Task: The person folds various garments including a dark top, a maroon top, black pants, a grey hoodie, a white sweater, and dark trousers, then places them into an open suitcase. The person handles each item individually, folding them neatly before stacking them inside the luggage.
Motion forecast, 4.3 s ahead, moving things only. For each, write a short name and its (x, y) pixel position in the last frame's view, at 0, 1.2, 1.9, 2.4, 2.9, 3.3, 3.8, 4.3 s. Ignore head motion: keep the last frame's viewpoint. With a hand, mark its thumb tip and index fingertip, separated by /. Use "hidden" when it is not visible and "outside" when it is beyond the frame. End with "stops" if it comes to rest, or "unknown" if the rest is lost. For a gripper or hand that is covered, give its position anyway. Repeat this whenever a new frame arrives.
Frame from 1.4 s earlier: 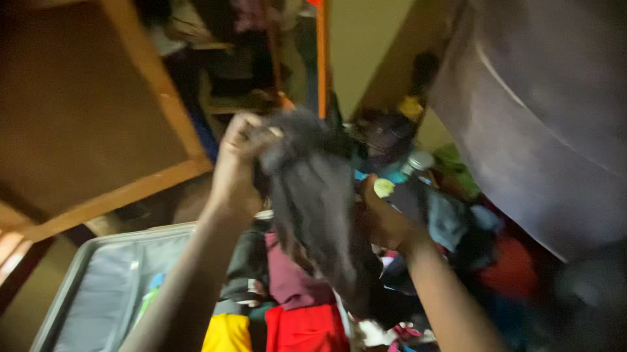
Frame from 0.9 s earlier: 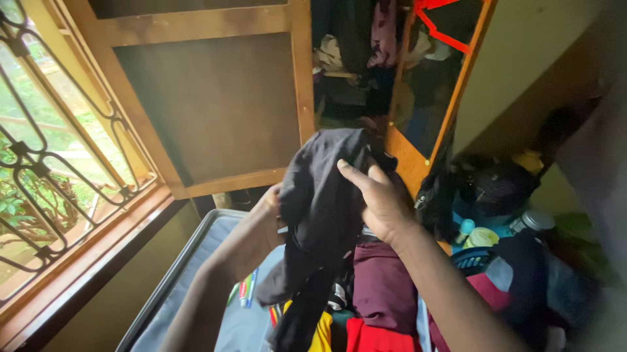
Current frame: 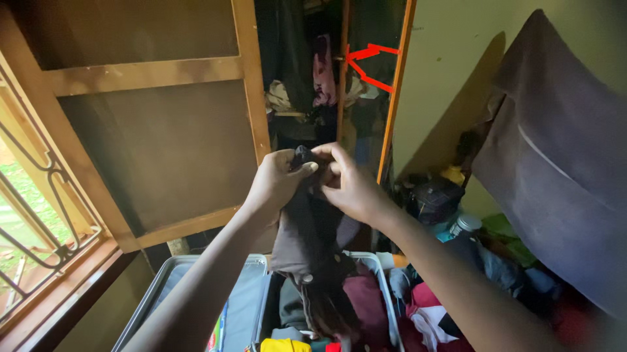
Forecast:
dark charcoal top: (309, 240) (305, 172) (340, 243) (314, 226) (315, 206) (298, 210) (311, 237) (298, 191)
left hand: (318, 165)/(311, 169) (212, 89)/(187, 56) (234, 149)/(246, 161) (224, 161)/(229, 162) (178, 136)/(189, 138) (159, 133)/(169, 135) (217, 143)/(224, 137) (297, 123)/(296, 109)
right hand: (316, 188)/(313, 158) (374, 97)/(377, 108) (409, 153)/(399, 154) (401, 145)/(391, 144) (415, 127)/(407, 133) (433, 117)/(424, 121) (384, 128)/(380, 125) (308, 132)/(315, 96)

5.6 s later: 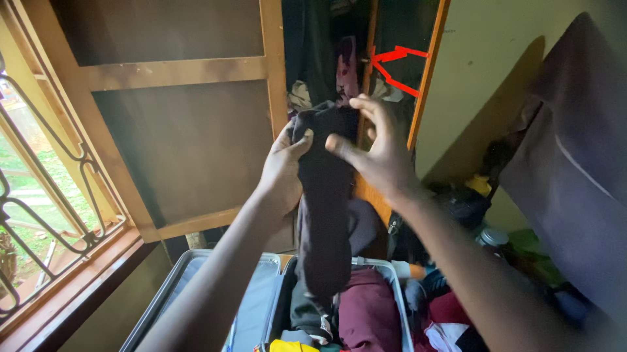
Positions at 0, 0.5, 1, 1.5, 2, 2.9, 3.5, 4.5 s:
dark charcoal top: (325, 200) (336, 224) (330, 259) (309, 259) (296, 269) (295, 261) (296, 255) (324, 268)
left hand: (313, 136)/(316, 118) (307, 239)/(331, 241) (315, 230)/(325, 235) (285, 216)/(293, 224) (289, 258)/(290, 257) (292, 265)/(291, 254) (293, 277)/(287, 262) (406, 306)/(404, 300)
right hand: (330, 144)/(341, 113) (342, 123)/(339, 118) (347, 254)/(346, 259) (343, 269)/(316, 284) (301, 285)/(300, 290) (291, 249)/(289, 233) (299, 288)/(293, 267) (468, 321)/(468, 315)

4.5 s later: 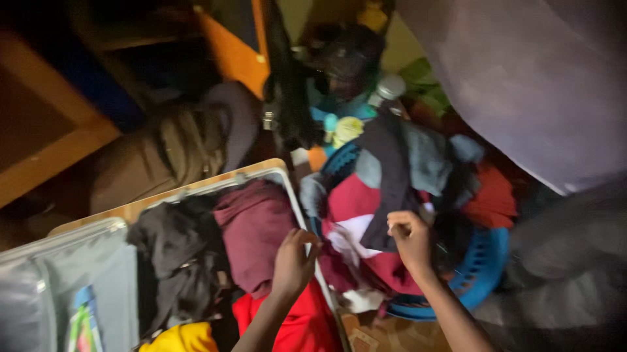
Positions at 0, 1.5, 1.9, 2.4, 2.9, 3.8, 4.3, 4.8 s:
maroon top with white panels: (358, 235) (358, 235) (372, 227) (376, 236) (279, 222) outside outside (137, 341)
dark navy garment: (392, 181) (432, 163) (436, 160) (439, 182) stops
left hand: (317, 245)/(313, 239) (350, 221)/(355, 206) (342, 234)/(331, 212) (387, 187)/(393, 179) (91, 125)/(93, 80) outside outside outside
right hand: (385, 225)/(385, 218) (447, 156)/(438, 147) (456, 203)/(445, 184) (389, 190)/(388, 185) (333, 188)/(315, 174) (185, 298)/(165, 288) (232, 277)/(220, 271) (365, 139)/(344, 134)

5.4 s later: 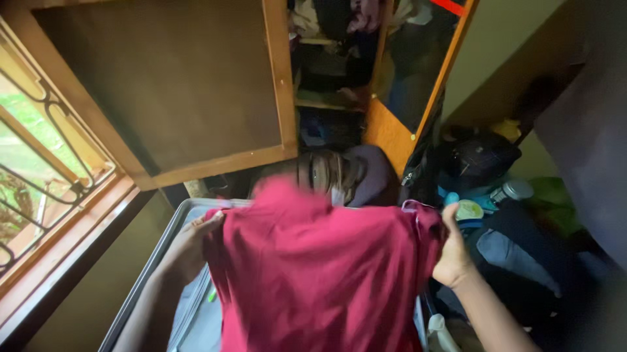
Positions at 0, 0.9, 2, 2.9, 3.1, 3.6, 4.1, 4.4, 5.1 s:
maroon top with white panels: (318, 269) (312, 248) (316, 218) (315, 227) (317, 236) (310, 206) (326, 244) (324, 213) (334, 197)
left hand: (217, 214)/(226, 218) (202, 185)/(208, 195) (141, 185)/(155, 186) (314, 166)/(314, 159) (293, 157)/(298, 150) (253, 171)/(261, 163) (262, 196)/(268, 191) (268, 190)/(271, 186) (275, 170)/(276, 163)
right hand: (433, 195)/(405, 196) (411, 209)/(417, 206) (494, 166)/(484, 164) (327, 183)/(329, 154) (341, 204)/(340, 175) (373, 203)/(360, 194) (377, 222)/(391, 207) (381, 221)/(383, 209) (389, 179)/(391, 155)

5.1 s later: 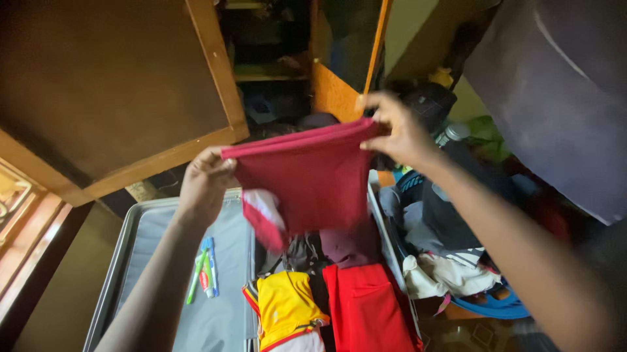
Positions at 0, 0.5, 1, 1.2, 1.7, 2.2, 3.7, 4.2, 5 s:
maroon top with white panels: (306, 181) (321, 255) (320, 246) (319, 240) (316, 244) (311, 234) (327, 263) (321, 258) (320, 244)
left hand: (232, 162)/(232, 154) (267, 297)/(274, 290) (270, 235)/(268, 232) (271, 223)/(270, 218) (286, 227)/(271, 216) (312, 252)/(315, 226) (324, 270)/(325, 267) (312, 258)/(314, 260) (311, 242)/(298, 240)
right hand: (361, 150)/(360, 123) (388, 279)/(383, 272) (365, 221)/(364, 214) (349, 211)/(354, 208) (347, 234)/(361, 235) (334, 227)/(335, 226) (346, 263)/(346, 256) (340, 280)/(327, 252) (318, 235)/(329, 221)

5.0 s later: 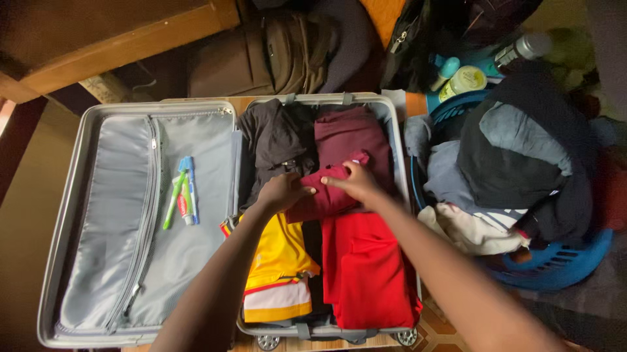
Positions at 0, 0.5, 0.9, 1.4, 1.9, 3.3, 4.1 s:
maroon top with white panels: (325, 193) (320, 187) (335, 176) (376, 123) (372, 118) (373, 138) (418, 140)
left hand: (316, 191)/(300, 184) (310, 169)/(308, 177) (317, 171)/(329, 183) (360, 132)/(357, 132) (366, 132)/(363, 111) (364, 143)/(360, 118) (486, 191)/(508, 171)
right hand: (325, 182)/(340, 165) (337, 175)/(346, 184) (346, 151)/(345, 151) (366, 114)/(386, 104) (373, 111)/(384, 109) (381, 157)/(379, 145) (514, 216)/(548, 183)

